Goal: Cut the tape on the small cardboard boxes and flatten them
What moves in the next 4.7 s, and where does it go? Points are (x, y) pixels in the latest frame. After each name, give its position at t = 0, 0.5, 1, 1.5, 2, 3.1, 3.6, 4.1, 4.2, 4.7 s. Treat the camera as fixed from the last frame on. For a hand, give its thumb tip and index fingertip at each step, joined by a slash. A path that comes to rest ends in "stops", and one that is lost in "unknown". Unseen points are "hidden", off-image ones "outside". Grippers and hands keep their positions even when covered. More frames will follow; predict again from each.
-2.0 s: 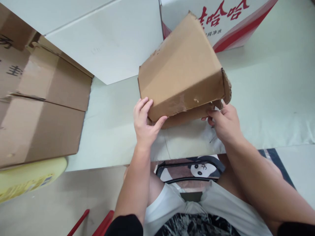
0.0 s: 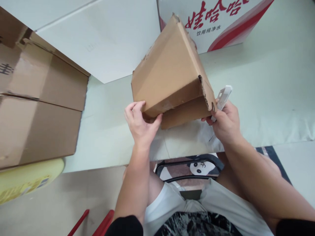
small brown cardboard box: (171, 75) (174, 78) (173, 73) (152, 60) (151, 75) (158, 76) (165, 95) (175, 102) (175, 104) (180, 94)
white utility knife: (222, 100) (224, 96) (241, 107) (196, 131) (182, 146) (186, 146) (205, 145) (250, 148) (251, 149) (248, 115)
left hand: (159, 115)/(144, 103) (164, 119)/(147, 103) (160, 114)/(144, 105) (157, 111)/(143, 104) (159, 111)/(151, 110) (155, 112)/(155, 104) (124, 107)/(137, 107) (93, 108)/(101, 97) (108, 105)/(113, 95) (129, 108)/(132, 104)
right hand: (207, 109)/(208, 109) (209, 102)/(210, 106) (214, 111)/(217, 116) (190, 132)/(180, 127) (178, 138)/(172, 136) (184, 130)/(180, 131) (198, 130)/(193, 129) (224, 127)/(217, 125) (225, 126)/(217, 124) (225, 105)/(223, 117)

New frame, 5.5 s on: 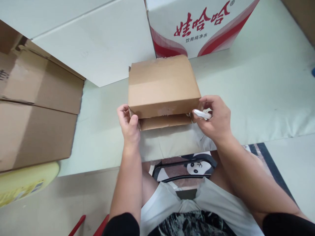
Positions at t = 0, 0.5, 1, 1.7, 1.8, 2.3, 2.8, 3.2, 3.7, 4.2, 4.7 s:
white utility knife: (202, 115) (198, 116) (199, 117) (199, 118) (198, 118) (200, 117) (200, 117) (200, 117) (200, 117) (201, 116) (214, 104)
left hand: (134, 117)/(127, 107) (141, 113)/(126, 103) (140, 111)/(126, 103) (139, 110)/(127, 104) (138, 110)/(128, 104) (136, 110)/(129, 105) (137, 111)/(129, 106) (136, 111)/(129, 105) (136, 111)/(129, 105) (136, 111)/(130, 106) (133, 110)/(125, 103)
right hand: (193, 111)/(198, 104) (192, 116)/(194, 108) (193, 115)/(193, 109) (191, 115)/(192, 109) (191, 115)/(192, 109) (191, 114)/(194, 109) (192, 115)/(194, 108) (191, 114)/(193, 108) (192, 115)/(194, 109) (191, 115)/(194, 109) (201, 106)/(205, 100)

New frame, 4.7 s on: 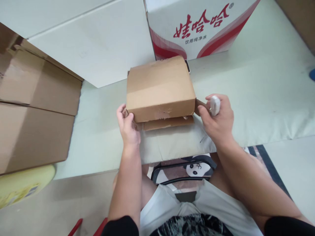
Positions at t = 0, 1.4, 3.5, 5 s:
small brown cardboard box: (161, 93) hidden (171, 132) hidden
white utility knife: (214, 106) hidden (227, 96) hidden

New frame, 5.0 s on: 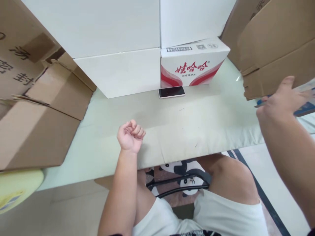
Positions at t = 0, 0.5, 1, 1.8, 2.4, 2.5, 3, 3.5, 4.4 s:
white utility knife: hidden hidden (193, 100) (43, 115) (28, 106) outside (64, 13) (158, 69) (159, 196)
small brown cardboard box with open flaps: (35, 136) (35, 136) (35, 136) (35, 136) (30, 144) outside (12, 51) (128, 95) (128, 95)
small brown cardboard box with taped bottom: (62, 90) (62, 90) (62, 90) (62, 90) (85, 107) (81, 109) (143, 93) (181, 97) (184, 131)
left hand: (129, 121)/(132, 130) (140, 118)/(139, 127) (126, 126)/(126, 136) (106, 129)/(105, 140) (122, 129)/(120, 138) (129, 129)/(126, 139) (142, 134)/(136, 141) (143, 130)/(137, 139) (159, 149)/(159, 137)

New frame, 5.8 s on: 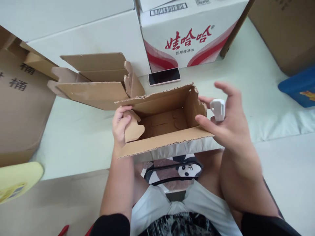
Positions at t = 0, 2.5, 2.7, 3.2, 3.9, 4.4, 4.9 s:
white utility knife: (218, 109) (242, 126) (230, 146) (208, 147) (211, 155) stops
small brown cardboard box with taped bottom: (165, 121) (175, 122) (175, 120) (171, 121) stops
left hand: (131, 114)/(129, 109) (162, 137)/(170, 120) (164, 138)/(172, 120) stops
right hand: (195, 117)/(206, 87) (283, 117)/(221, 110) (191, 127)/(188, 130) (184, 130)/(182, 128) (188, 138)/(191, 141) (187, 138)/(190, 139) (189, 139)/(190, 140)

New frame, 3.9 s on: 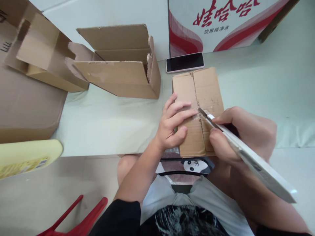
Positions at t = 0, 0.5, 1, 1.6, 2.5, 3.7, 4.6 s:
white utility knife: (249, 156) (248, 156) (247, 157) (250, 158) (245, 158) (234, 155) (250, 155)
right hand: (215, 132)/(222, 136) (214, 133)/(220, 134) (217, 134)/(221, 136) (217, 132)/(216, 133) (215, 132)/(219, 135) (210, 130)/(214, 134) (216, 130)/(217, 133)

